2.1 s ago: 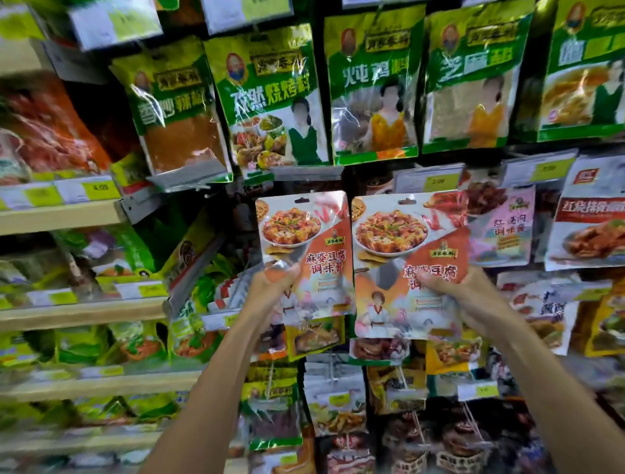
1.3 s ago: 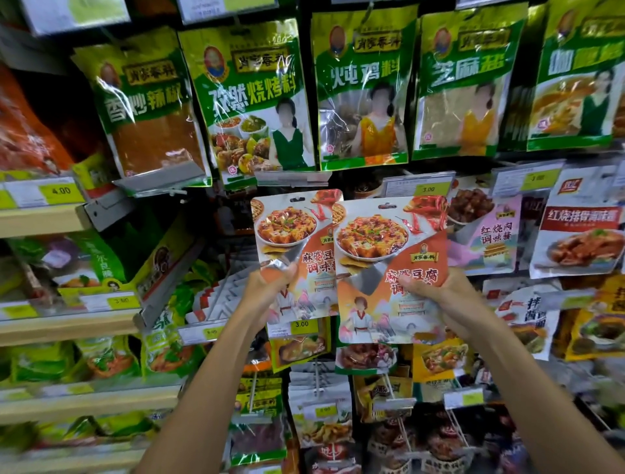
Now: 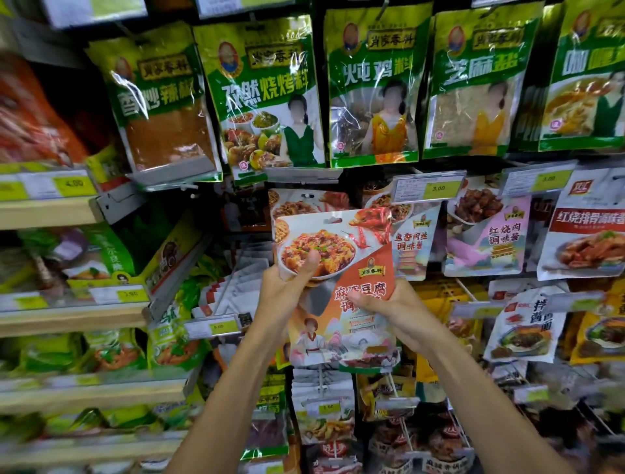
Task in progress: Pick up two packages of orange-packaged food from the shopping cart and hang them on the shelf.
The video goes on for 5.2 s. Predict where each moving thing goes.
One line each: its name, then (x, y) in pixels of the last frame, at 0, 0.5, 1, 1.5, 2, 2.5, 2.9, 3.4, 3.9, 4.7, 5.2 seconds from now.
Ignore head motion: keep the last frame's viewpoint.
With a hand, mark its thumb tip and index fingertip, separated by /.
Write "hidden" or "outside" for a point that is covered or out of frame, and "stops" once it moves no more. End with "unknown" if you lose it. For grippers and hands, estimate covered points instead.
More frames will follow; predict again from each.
orange mapo tofu sauce packet: (337, 288) (317, 266) (313, 249) (312, 246) (307, 236) (312, 230) stops
left hand: (317, 253)/(314, 279) (303, 237)/(302, 253) (296, 226)/(299, 230) (296, 220)/(297, 226) (296, 211)/(289, 228) (286, 228)/(275, 231) (392, 321)/(402, 325) outside outside outside outside
right hand: (349, 296)/(346, 284) (429, 203)/(440, 185) (414, 187)/(425, 168) (414, 188)/(426, 167) (414, 189)/(426, 168) (421, 198)/(435, 175) (491, 345)/(483, 334) outside outside outside outside

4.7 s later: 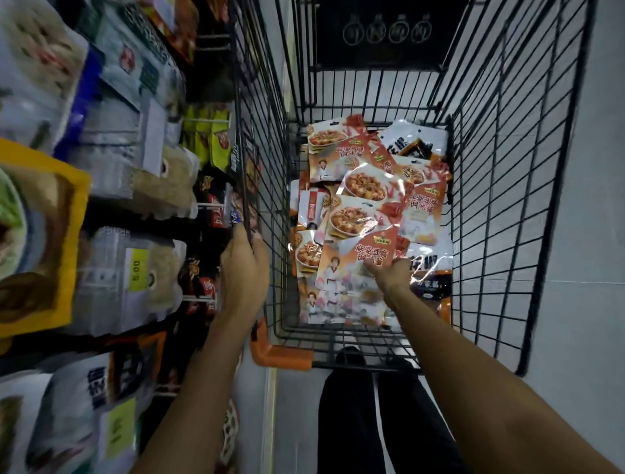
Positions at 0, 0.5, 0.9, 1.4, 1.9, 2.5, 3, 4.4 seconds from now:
orange mapo tofu sauce packet: (356, 247) (372, 228) (291, 229) (234, 217) (235, 207) (263, 235) (165, 378) hidden
orange mapo tofu sauce packet: (372, 193) (372, 193) (372, 193) (364, 213) (357, 207) (370, 227) (395, 208) hidden
left hand: (253, 231)/(245, 222) (248, 222)/(238, 207) (284, 236)/(281, 223) (232, 223)/(228, 215) (236, 212)/(232, 205) (271, 249)/(261, 238) (184, 422)/(186, 406) unknown
right hand: (363, 262)/(382, 264) (389, 244)/(387, 245) (331, 246)/(321, 242) (368, 245)/(372, 254) (356, 228)/(364, 243) (377, 240)/(373, 244) (434, 255)/(427, 252) unknown

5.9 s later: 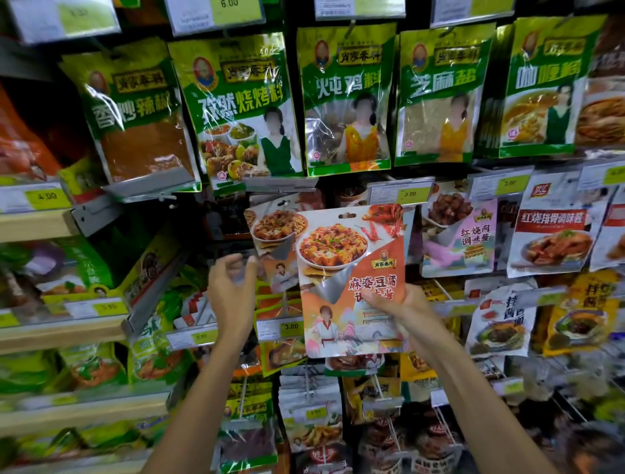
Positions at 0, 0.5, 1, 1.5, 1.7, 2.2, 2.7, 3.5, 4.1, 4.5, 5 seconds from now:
orange mapo tofu sauce packet: (352, 281) (307, 289) (291, 260) (290, 252) (289, 249) (290, 242) (293, 242) hidden hidden hidden hidden
left hand: (254, 257)/(245, 257) (293, 254)/(293, 284) (277, 230)/(279, 244) (278, 227)/(279, 237) (280, 224)/(280, 239) (280, 216)/(269, 234) (304, 292)/(306, 291) outside outside outside outside
right hand: (361, 294)/(359, 285) (354, 264)/(355, 257) (390, 190)/(396, 171) (390, 191)/(398, 171) (389, 193)/(398, 172) (388, 196)/(399, 172) (427, 318)/(427, 301) outside outside outside outside

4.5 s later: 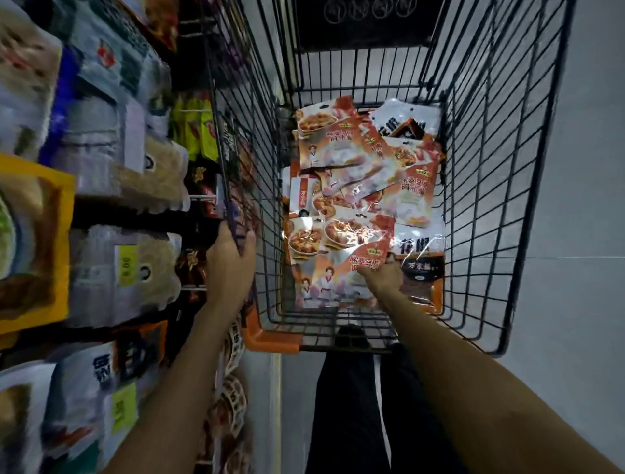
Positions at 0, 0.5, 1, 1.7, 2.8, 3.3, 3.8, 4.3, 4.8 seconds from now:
orange mapo tofu sauce packet: (352, 256) (338, 260) (334, 261) (333, 212) (298, 163) (296, 163) (288, 155) (134, 340) hidden
orange mapo tofu sauce packet: (411, 182) (411, 182) (411, 182) (411, 182) (410, 180) (408, 178) (429, 158) (453, 162) hidden
left hand: (248, 230)/(237, 223) (246, 229)/(246, 229) (244, 230)/(245, 235) (243, 219)/(217, 200) (304, 173)/(296, 162) (303, 170)/(292, 159) (294, 162)/(281, 148) (164, 346)/(104, 349) unknown
right hand: (357, 264)/(383, 264) (342, 266)/(391, 258) (341, 266)/(368, 265) (346, 224)/(347, 220) (404, 192)/(422, 198) (393, 187)/(395, 191) (424, 172)/(430, 172) (490, 210)/(487, 180) unknown

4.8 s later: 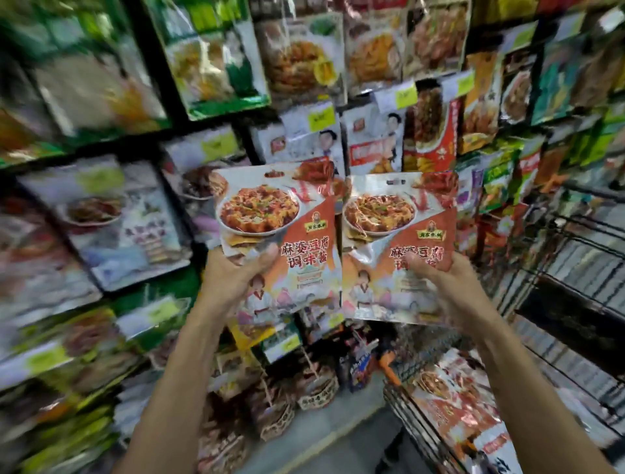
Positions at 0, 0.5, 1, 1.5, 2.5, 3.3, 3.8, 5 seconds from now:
orange mapo tofu sauce packet: (280, 242) outside outside outside outside hidden hidden hidden
orange mapo tofu sauce packet: (398, 247) (150, 253) (105, 266) (73, 260) (8, 304) outside outside outside
left hand: (277, 251)/(263, 264) outside outside outside outside outside outside outside
right hand: (407, 256)/(402, 254) (167, 260)/(174, 255) (120, 269)/(129, 261) (86, 263)/(103, 248) (25, 301)/(53, 286) (41, 174)/(42, 147) (60, 174)/(70, 158) (65, 177)/(70, 157)

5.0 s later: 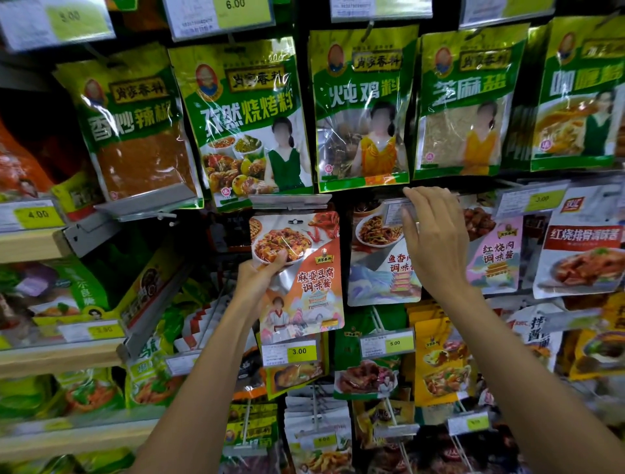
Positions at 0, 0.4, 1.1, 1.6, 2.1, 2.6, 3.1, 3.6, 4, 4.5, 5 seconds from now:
orange mapo tofu sauce packet: (298, 274) (300, 263) (303, 260) (303, 260) hidden hidden hidden hidden hidden hidden hidden
left hand: (289, 251)/(286, 268) (293, 241)/(288, 258) (267, 273)/(257, 269) (421, 427)/(434, 433) outside outside outside outside outside outside outside
right hand: (409, 205)/(415, 189) (406, 209)/(416, 188) (425, 227)/(435, 202) outside outside outside outside outside outside outside outside

